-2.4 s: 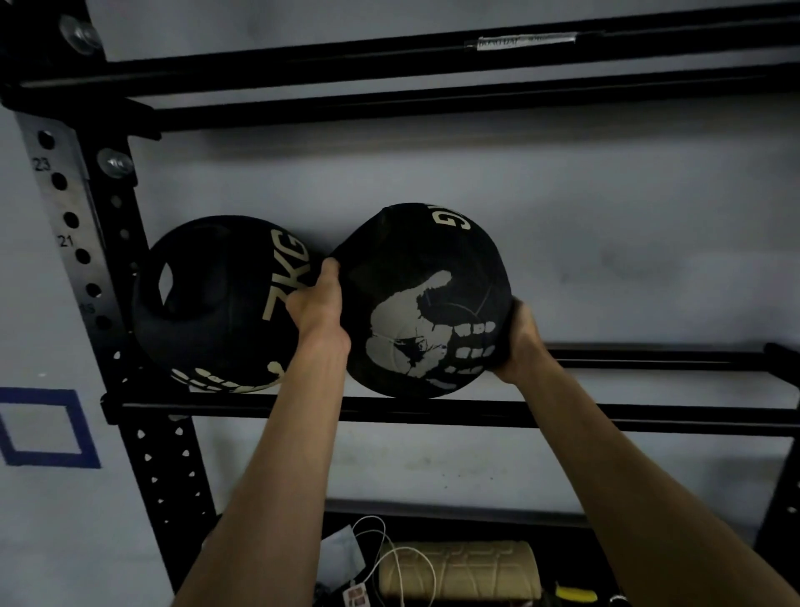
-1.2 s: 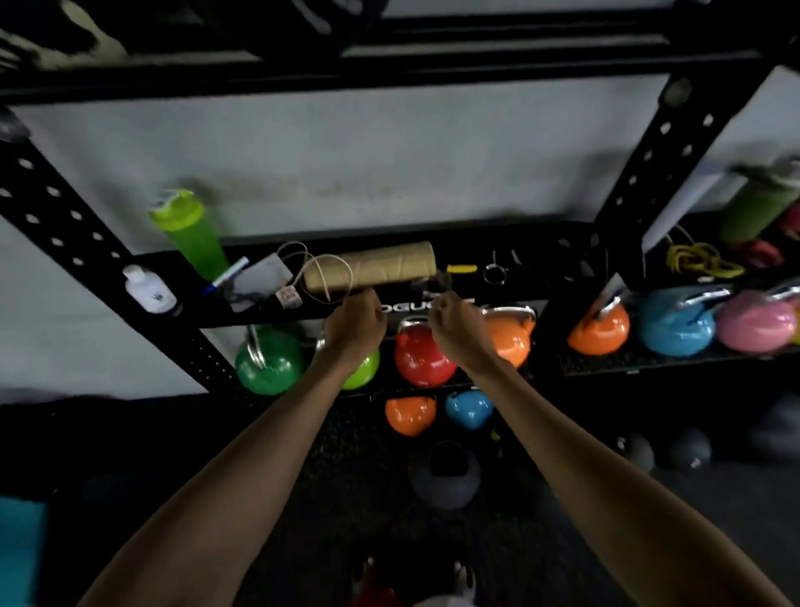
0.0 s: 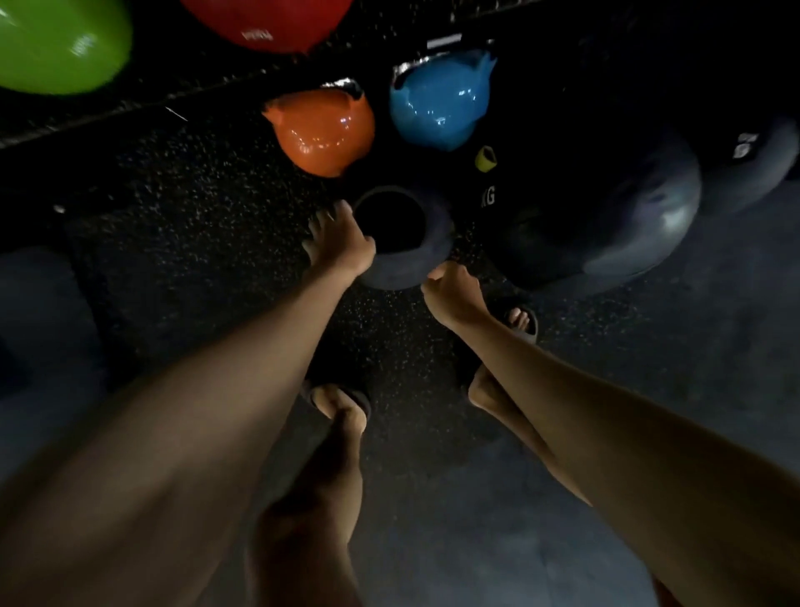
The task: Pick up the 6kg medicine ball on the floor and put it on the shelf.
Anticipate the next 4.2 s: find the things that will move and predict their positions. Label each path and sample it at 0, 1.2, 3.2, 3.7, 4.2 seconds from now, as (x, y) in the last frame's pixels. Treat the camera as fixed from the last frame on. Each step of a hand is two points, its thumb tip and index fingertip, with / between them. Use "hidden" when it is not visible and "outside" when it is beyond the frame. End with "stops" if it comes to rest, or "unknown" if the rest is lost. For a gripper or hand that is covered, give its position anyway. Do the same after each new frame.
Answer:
6kg handled medicine ball with red handprint: (399, 235) (415, 296) (344, 427) hidden hidden
left hand: (365, 239)/(346, 214) (385, 341)/(374, 323) unknown
right hand: (432, 281)/(431, 284) (418, 319)/(468, 335) (574, 470)/(582, 444) unknown

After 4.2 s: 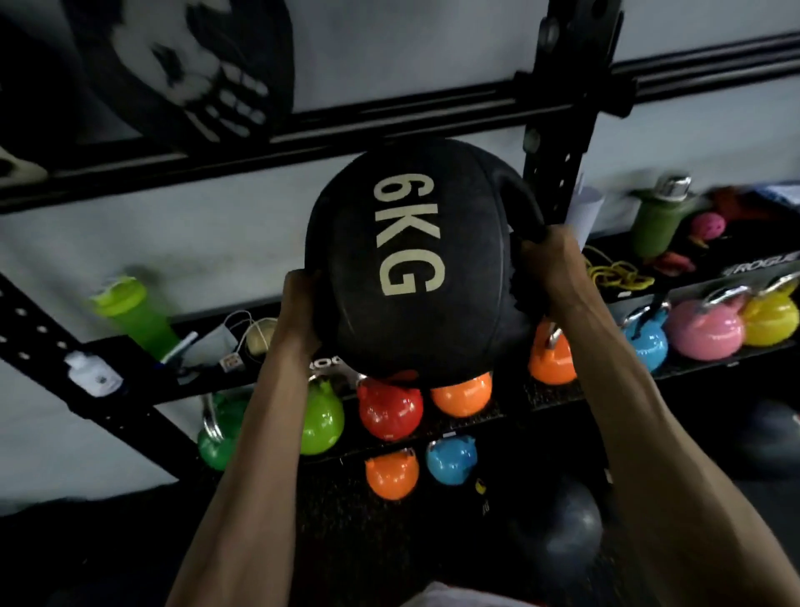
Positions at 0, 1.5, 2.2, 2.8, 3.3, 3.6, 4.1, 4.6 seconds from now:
black medicine ball with grey handprint: (181, 65) (181, 65) (181, 65) (181, 65) (181, 65) (181, 65) (186, 43) (135, 55)
6kg handled medicine ball with red handprint: (425, 263) (366, 27) (375, 17) outside (397, 3) (399, 19) (397, 29) (349, 21)
left hand: (344, 265)/(341, 279) (268, 1)/(278, 3) outside/(268, 7) outside outside outside outside outside
right hand: (509, 240)/(516, 260) outside outside outside outside outside outside outside

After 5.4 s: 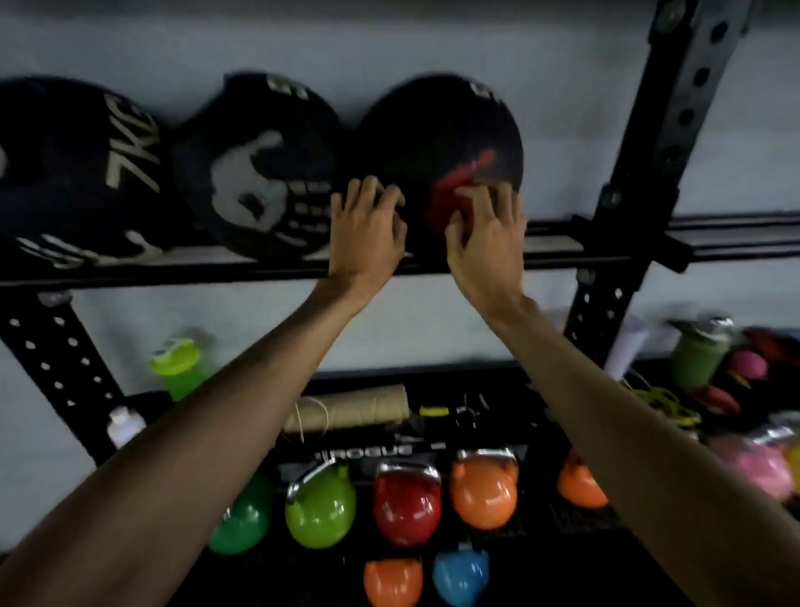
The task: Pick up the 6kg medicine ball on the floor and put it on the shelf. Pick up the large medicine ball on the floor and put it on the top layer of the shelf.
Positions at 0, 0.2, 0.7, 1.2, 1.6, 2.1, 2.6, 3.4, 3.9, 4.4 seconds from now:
left hand: (389, 219)/(392, 209) (439, 329)/(442, 326) (513, 547)/(511, 548) outside outside (543, 591)/(525, 600) (544, 605)/outside (594, 538)/(597, 556) unknown
right hand: (459, 220)/(461, 198) (477, 351)/(474, 350) (563, 560)/(560, 565) outside outside outside outside outside unknown

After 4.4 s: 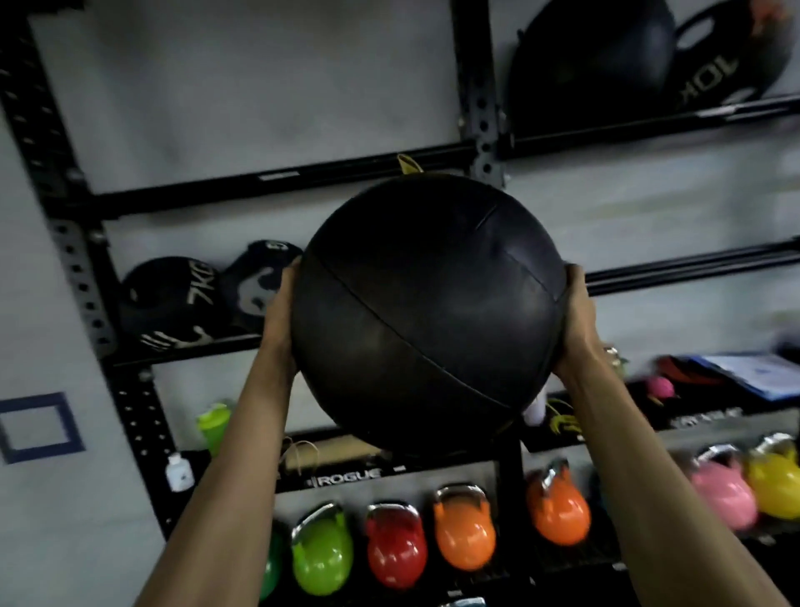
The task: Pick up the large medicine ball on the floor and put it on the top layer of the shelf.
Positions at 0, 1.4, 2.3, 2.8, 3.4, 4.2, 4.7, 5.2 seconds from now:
large black stitched medicine ball: (429, 313) (113, 100) (135, 117) (133, 121) (117, 132) (89, 138) (82, 135) (81, 130)
left hand: (306, 264)/(333, 274) outside/(3, 64) (9, 70)/(43, 73) (33, 74)/(35, 62) (31, 87)/(31, 72) (42, 100)/(28, 79) (44, 111)/(29, 96) (227, 223)/(230, 223)
right hand: (556, 264)/(530, 274) (213, 29)/(201, 47) (203, 42)/(200, 44) (179, 58)/(180, 59) (145, 69)/(166, 67) (120, 120)/(143, 90) (121, 125)/(137, 96) (260, 211)/(268, 214)

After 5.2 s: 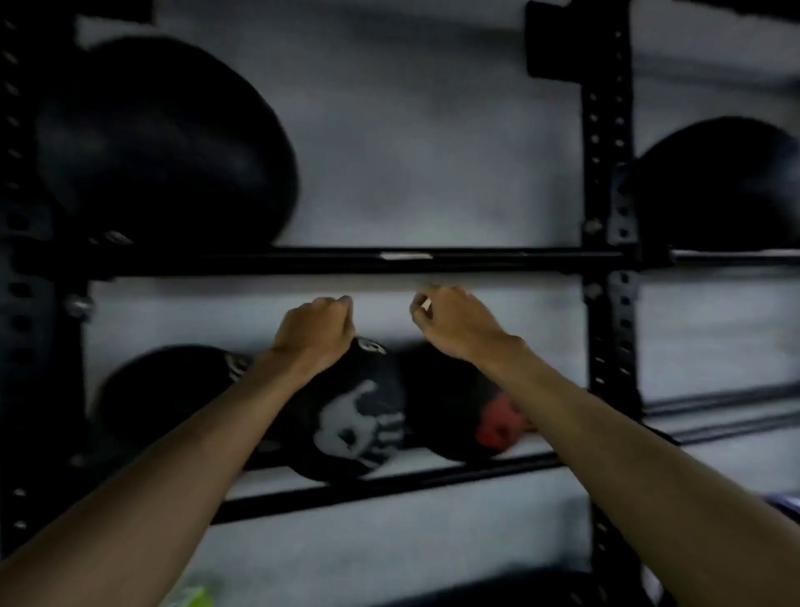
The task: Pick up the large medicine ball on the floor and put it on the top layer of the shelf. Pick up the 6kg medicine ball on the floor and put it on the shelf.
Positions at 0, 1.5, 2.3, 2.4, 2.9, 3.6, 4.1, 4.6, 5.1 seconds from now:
left hand: (347, 317)/(346, 317) outside outside outside outside outside outside outside outside/(755, 482)
right hand: (417, 308)/(417, 312) outside outside outside outside outside outside outside outside

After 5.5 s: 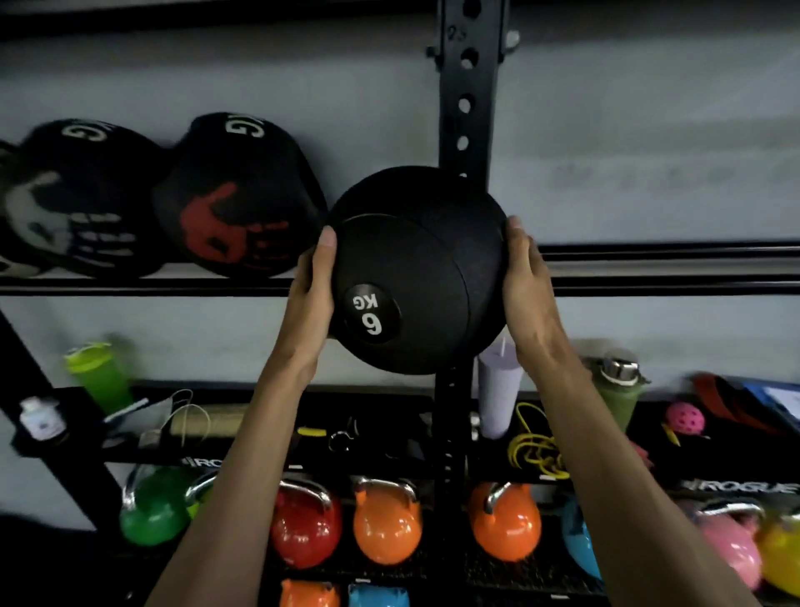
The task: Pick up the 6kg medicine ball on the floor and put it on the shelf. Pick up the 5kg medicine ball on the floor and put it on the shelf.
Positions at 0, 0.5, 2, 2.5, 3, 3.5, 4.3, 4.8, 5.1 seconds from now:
small black 6kg slam ball: (418, 269) (369, 203) (357, 204) (362, 215) (364, 223) (522, 197) (596, 202) (585, 210) (603, 208)
left hand: (328, 222)/(346, 231) (292, 159)/(305, 175) (313, 161)/(316, 149) (307, 158)/(311, 153) (310, 165)/(324, 151) (452, 138)/(453, 124) (587, 136)/(593, 123) (586, 140)/(578, 140) (582, 178)/(570, 161)
right hand: (512, 215)/(489, 218) (448, 157)/(448, 161) (399, 173)/(420, 150) (442, 201)/(439, 197) (461, 211)/(454, 198) (634, 172)/(600, 160) (671, 168)/(647, 158) (660, 176)/(630, 178) (655, 216)/(645, 209)

